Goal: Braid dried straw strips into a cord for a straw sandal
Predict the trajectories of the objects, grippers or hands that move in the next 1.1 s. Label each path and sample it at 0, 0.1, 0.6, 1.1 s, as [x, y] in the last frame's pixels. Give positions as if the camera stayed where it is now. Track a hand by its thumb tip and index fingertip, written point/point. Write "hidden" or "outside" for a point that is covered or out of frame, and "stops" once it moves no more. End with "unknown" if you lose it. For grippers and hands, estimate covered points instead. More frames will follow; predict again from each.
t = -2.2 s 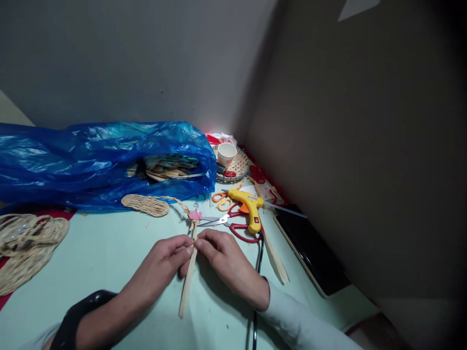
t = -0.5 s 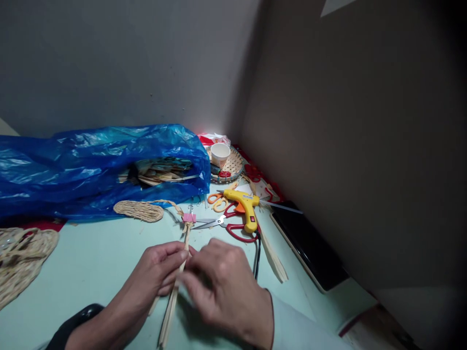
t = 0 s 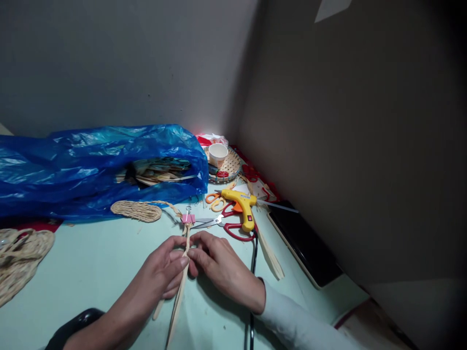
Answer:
left hand: [198, 251]/[189, 246] [199, 252]/[187, 244] [197, 252]/[188, 247] [183, 283]/[195, 290]
right hand: [191, 249]/[185, 251] [190, 250]/[186, 252] [192, 251]/[194, 269] [190, 256]/[193, 263]

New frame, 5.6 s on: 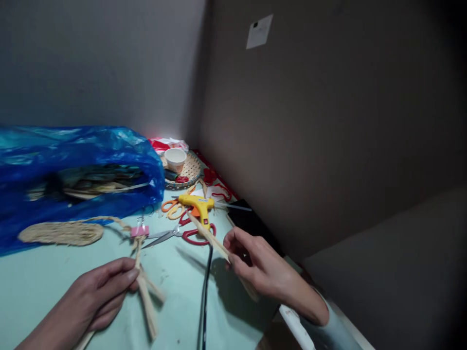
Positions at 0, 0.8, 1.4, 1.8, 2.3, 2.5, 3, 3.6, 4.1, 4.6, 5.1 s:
pale straw strip: [222, 251] [169, 306] [164, 349] [181, 310] [155, 330] [145, 337] outside outside outside outside outside
left hand: [151, 269]/[140, 274] [150, 263]/[154, 269] [148, 263]/[145, 272] [150, 265]/[146, 273] [146, 269]/[149, 277] [143, 268]/[150, 272] [147, 275]/[147, 270] [122, 289]/[129, 302] [134, 302]/[139, 309] [152, 273]/[146, 283] [151, 282]/[136, 300]
right hand: [231, 256]/[228, 256] [174, 315]/[175, 327] [146, 303]/[135, 289] [151, 277]/[147, 297] [138, 304]/[134, 298] [137, 316]/[130, 296] [136, 272]/[132, 281] [137, 271]/[142, 305] [128, 279]/[125, 301] [132, 281]/[135, 318] [140, 321]/[137, 321]

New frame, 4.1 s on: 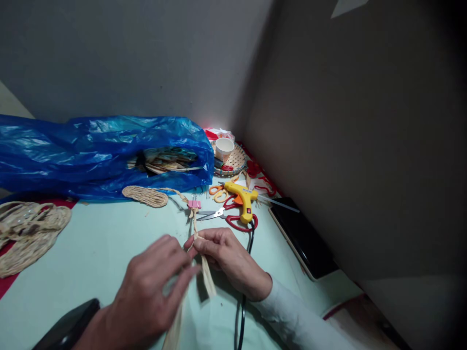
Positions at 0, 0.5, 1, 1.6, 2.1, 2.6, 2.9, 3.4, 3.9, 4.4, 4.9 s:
pale straw strip: [175, 326] [137, 326] [139, 333] [136, 339] [172, 326] [202, 315] [219, 310] [200, 316] [209, 314] [247, 323] [231, 315]
left hand: [194, 257]/[195, 264] [207, 240]/[198, 248] [203, 247]/[191, 258] [199, 247]/[194, 254] [191, 246]/[184, 268] [196, 268]/[200, 280] [201, 242]/[201, 250] [199, 248]/[190, 269] [201, 251]/[196, 257] [193, 247]/[189, 254] [189, 287]/[209, 276]
right hand: [190, 239]/[187, 254] [192, 241]/[193, 270] [193, 275]/[191, 274] [192, 242]/[188, 243] [193, 244]/[202, 266] [191, 246]/[186, 258] [189, 250]/[190, 272] [201, 255]/[201, 265] [193, 250]/[191, 248] [192, 250]/[195, 266] [191, 248]/[190, 263]

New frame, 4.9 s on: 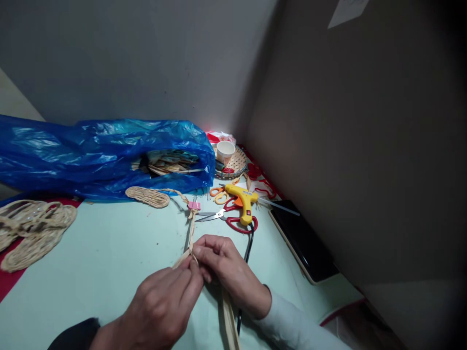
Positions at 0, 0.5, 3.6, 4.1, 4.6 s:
pale straw strip: [228, 316] [245, 323] hidden hidden hidden
left hand: [188, 287]/[208, 276] [201, 241]/[201, 249] unknown
right hand: [191, 248]/[190, 263] [193, 250]/[191, 265] [177, 177]/[177, 168] [176, 172]/[179, 166] [218, 155]/[222, 159]

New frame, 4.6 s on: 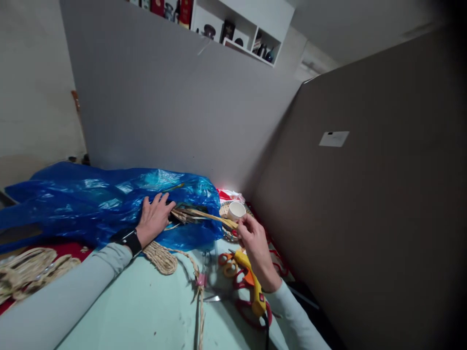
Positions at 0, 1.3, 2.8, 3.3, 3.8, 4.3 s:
yellowish tapered straw husk: [212, 217] [222, 276] [226, 243] [216, 268] [225, 277] [223, 281]
left hand: [174, 212]/[175, 202] [236, 238]/[233, 250] [226, 242]/[227, 235] [232, 230]/[228, 241] [234, 236]/[227, 240] [232, 243]/[227, 252]
right hand: [236, 226]/[239, 230] [242, 237]/[237, 234] [235, 232]/[235, 241] [240, 234]/[235, 236] [234, 239]/[227, 244] [229, 243]/[224, 244]

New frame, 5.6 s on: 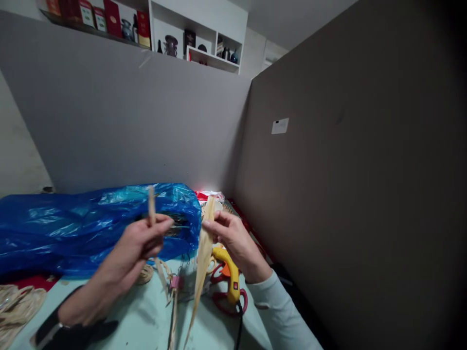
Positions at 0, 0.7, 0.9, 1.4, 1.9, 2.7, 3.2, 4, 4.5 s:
yellowish tapered straw husk: [202, 261] [184, 272] [185, 268] [178, 271] [184, 247] [294, 265] [320, 269] [233, 323] outside
thin split straw strips: [155, 243] [167, 251] [166, 249] [169, 248] [168, 243] [169, 278] [270, 269] [273, 286] [273, 286]
left hand: [175, 220]/[169, 222] [193, 240]/[189, 243] [191, 236]/[190, 238] [192, 237]/[187, 239] [191, 237]/[182, 236] [202, 242]/[194, 248] [267, 249]/[266, 246] [185, 273]/[188, 287] outside
right hand: [202, 221]/[207, 226] [184, 235]/[190, 238] [180, 238]/[187, 237] [179, 241]/[189, 238] [181, 245]/[187, 240] [281, 236]/[283, 239] [288, 254]/[288, 245] [208, 318]/[202, 272] outside/[169, 304]

